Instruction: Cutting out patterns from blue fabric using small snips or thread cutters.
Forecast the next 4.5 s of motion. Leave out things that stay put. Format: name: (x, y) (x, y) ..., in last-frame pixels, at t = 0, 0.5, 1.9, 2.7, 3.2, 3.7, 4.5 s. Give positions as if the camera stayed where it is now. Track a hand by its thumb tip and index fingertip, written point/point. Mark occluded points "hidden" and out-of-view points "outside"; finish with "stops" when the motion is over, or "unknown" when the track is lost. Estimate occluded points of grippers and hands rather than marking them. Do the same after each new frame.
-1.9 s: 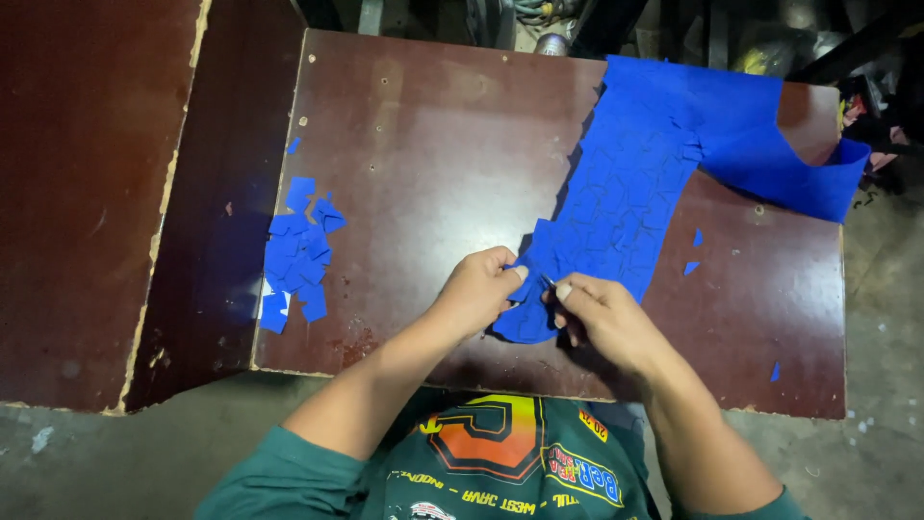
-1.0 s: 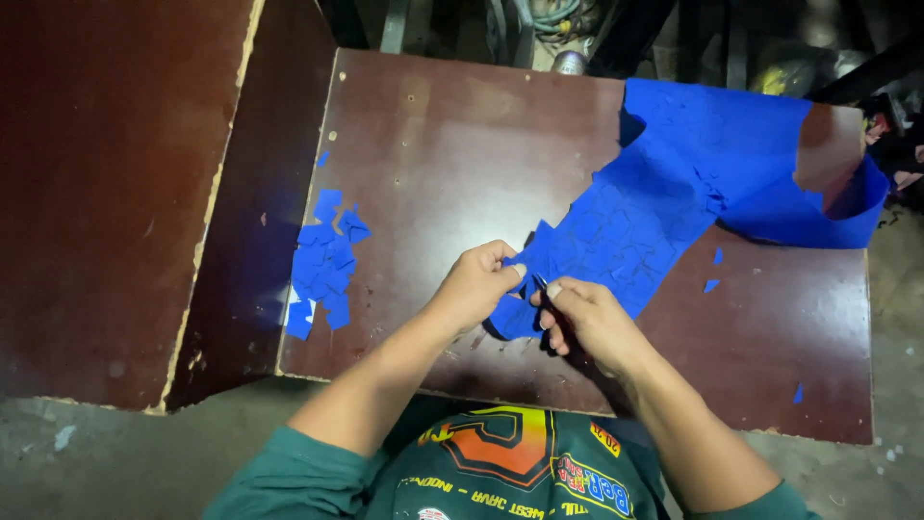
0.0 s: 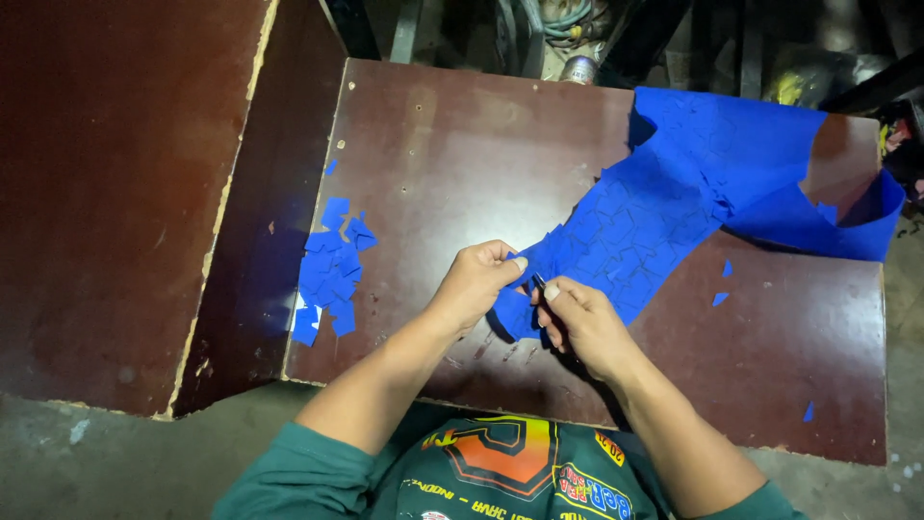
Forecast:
left hand: (528, 265)/(526, 270) (519, 276)/(520, 278) (518, 284)/(522, 283) (518, 284)/(521, 283) (517, 286)/(521, 290) (515, 287)/(520, 291) (519, 252)/(525, 255)

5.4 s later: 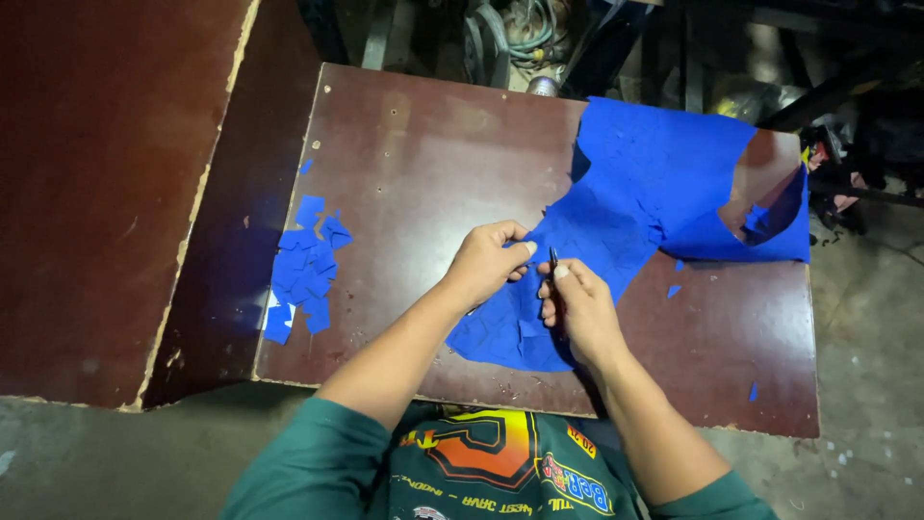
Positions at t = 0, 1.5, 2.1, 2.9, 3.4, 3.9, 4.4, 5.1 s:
red-handled thread snips: (556, 274) (557, 272) (570, 269) (561, 282) (570, 292) (555, 288) (552, 287) (553, 280)
left hand: (531, 251)/(538, 247) (538, 260)/(542, 272) (542, 287)/(550, 263) (532, 262)/(528, 263) (524, 256)/(527, 261) stops
right hand: (559, 269)/(541, 268) (558, 267)/(542, 280) (554, 271)/(549, 270) (563, 279)/(546, 273) (570, 283)/(550, 276) (556, 283)/(540, 286) stops

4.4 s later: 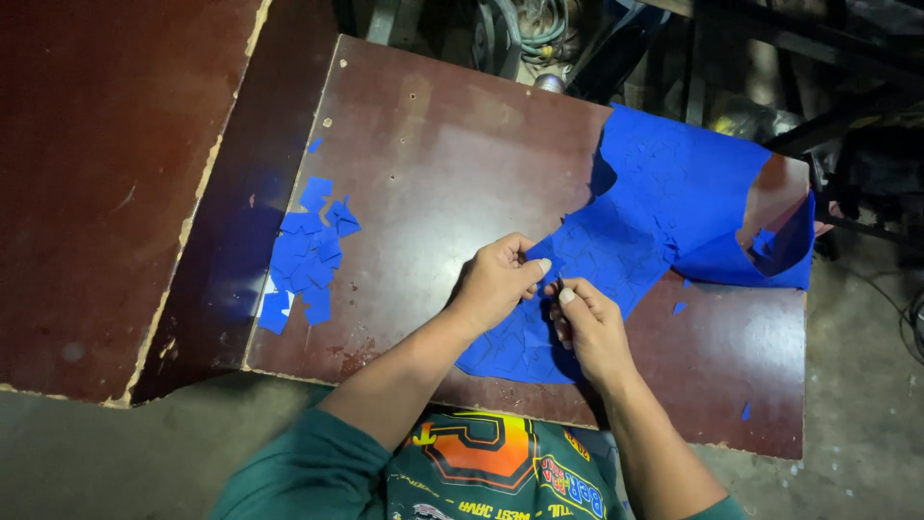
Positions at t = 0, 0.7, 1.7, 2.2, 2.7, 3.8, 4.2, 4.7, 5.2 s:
red-handled thread snips: (562, 295) (564, 288) (563, 286) (566, 286) (599, 292) (562, 286) (561, 285) (562, 285) (572, 295)
left hand: (540, 266)/(544, 261) (543, 268)/(547, 262) (547, 276)/(550, 268) (549, 279)/(554, 268) (556, 296)/(562, 271) (544, 266)/(546, 260) (543, 266)/(546, 259) (545, 266)/(547, 260) (542, 264)/(543, 252)
right hand: (565, 295)/(548, 295) (567, 289)/(549, 292) (567, 289)/(552, 294) (568, 285)/(552, 296) (573, 285)/(580, 279) (565, 284)/(547, 288) (564, 282)/(547, 290) (563, 282)/(547, 289) (574, 285)/(554, 277)

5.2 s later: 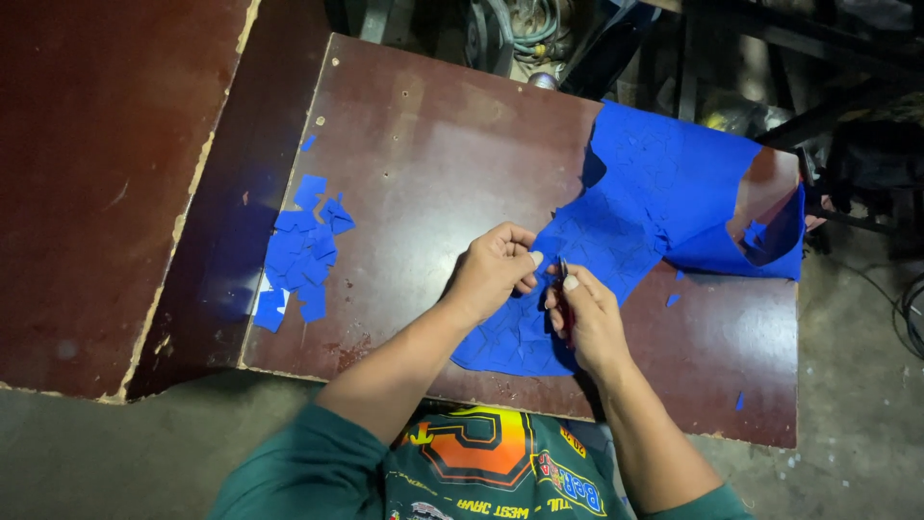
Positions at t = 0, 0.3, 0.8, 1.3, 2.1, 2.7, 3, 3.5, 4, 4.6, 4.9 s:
left hand: (535, 258)/(537, 247) (536, 253)/(535, 249) (542, 262)/(540, 258) (542, 263)/(539, 262) (542, 261)/(538, 262) (534, 253)/(535, 247) (533, 250)/(532, 245) (542, 260)/(545, 256) (541, 266)/(545, 262) stops
right hand: (567, 279)/(547, 271) (560, 281)/(539, 280) (559, 281)/(543, 294) (561, 280)/(546, 291) (567, 280)/(549, 285) (583, 277)/(558, 272) (582, 281)/(563, 273) (559, 277)/(540, 282) stops

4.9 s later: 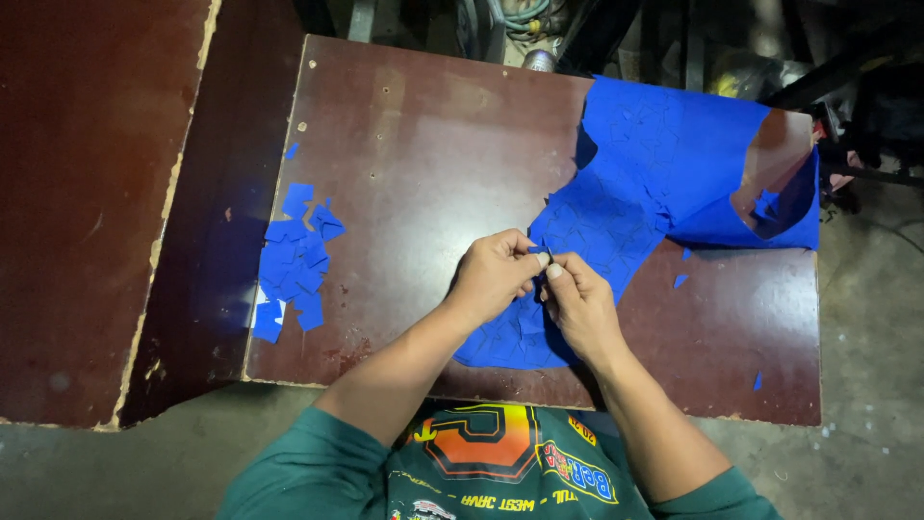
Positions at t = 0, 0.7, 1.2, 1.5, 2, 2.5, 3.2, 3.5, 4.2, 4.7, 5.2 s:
red-handled thread snips: (552, 267) (596, 267) (590, 271) (592, 268) (605, 284) (613, 280) (566, 272) (562, 273) (555, 275) stops
small blue fabric cutout: (540, 253) (552, 271) (546, 276) (542, 271) hidden hidden (540, 267) (534, 271) (540, 262) stops
left hand: (542, 262)/(542, 260) (531, 268)/(550, 251) (542, 270)/(545, 267) (539, 261)/(544, 260) (543, 266)/(556, 262) (544, 279)/(548, 257) (536, 265)/(536, 253) (531, 260)/(539, 238) (530, 258)/(530, 248) stops
right hand: (555, 266)/(537, 271) (584, 255)/(577, 249) (581, 257)/(573, 255) (573, 262)/(572, 258) (616, 259)/(593, 258) (641, 260)/(609, 241) (567, 273)/(553, 254) (568, 275)/(547, 263) (559, 275)/(538, 277) stops

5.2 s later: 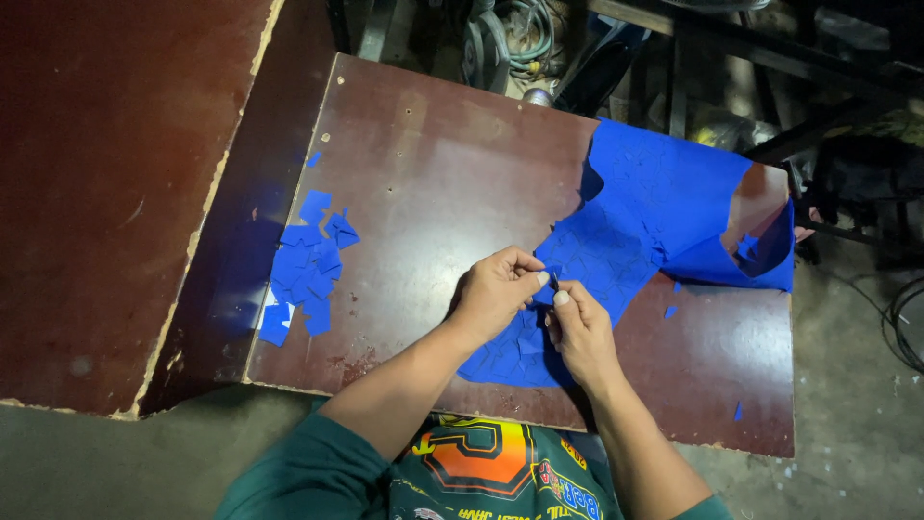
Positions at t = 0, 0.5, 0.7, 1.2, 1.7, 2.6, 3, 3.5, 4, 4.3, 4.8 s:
large blue fabric sheet: (624, 241) (624, 241) (624, 241) (624, 241) (624, 241) (622, 237) (606, 227) (584, 218) (562, 203) (565, 201) (571, 203)
red-handled thread snips: (557, 292) (555, 290) (556, 291) (558, 291) (570, 293) (573, 295) (608, 282) (616, 285) (627, 290) (633, 292) (610, 311)
small blue fabric cutout: (550, 280) (550, 280) (550, 280) (552, 283) (537, 280) (366, 253) stops
left hand: (541, 279)/(542, 270) (541, 279)/(541, 271) (542, 279)/(542, 270) (540, 285)/(544, 276) (535, 275)/(536, 259) (528, 339)/(530, 297) (527, 327)/(525, 290) (510, 304)/(498, 273) (504, 313)/(507, 304) (516, 305)/(515, 296) (535, 333)/(534, 315)
right hand: (561, 293)/(540, 297) (560, 293)/(541, 297) (563, 291)/(544, 299) (563, 290)/(547, 300) (577, 286)/(555, 288) (583, 288)/(564, 271) (599, 284)/(607, 267) (576, 285)/(577, 274) (569, 273)/(569, 257) (623, 296)/(621, 265) (620, 306)/(593, 288)

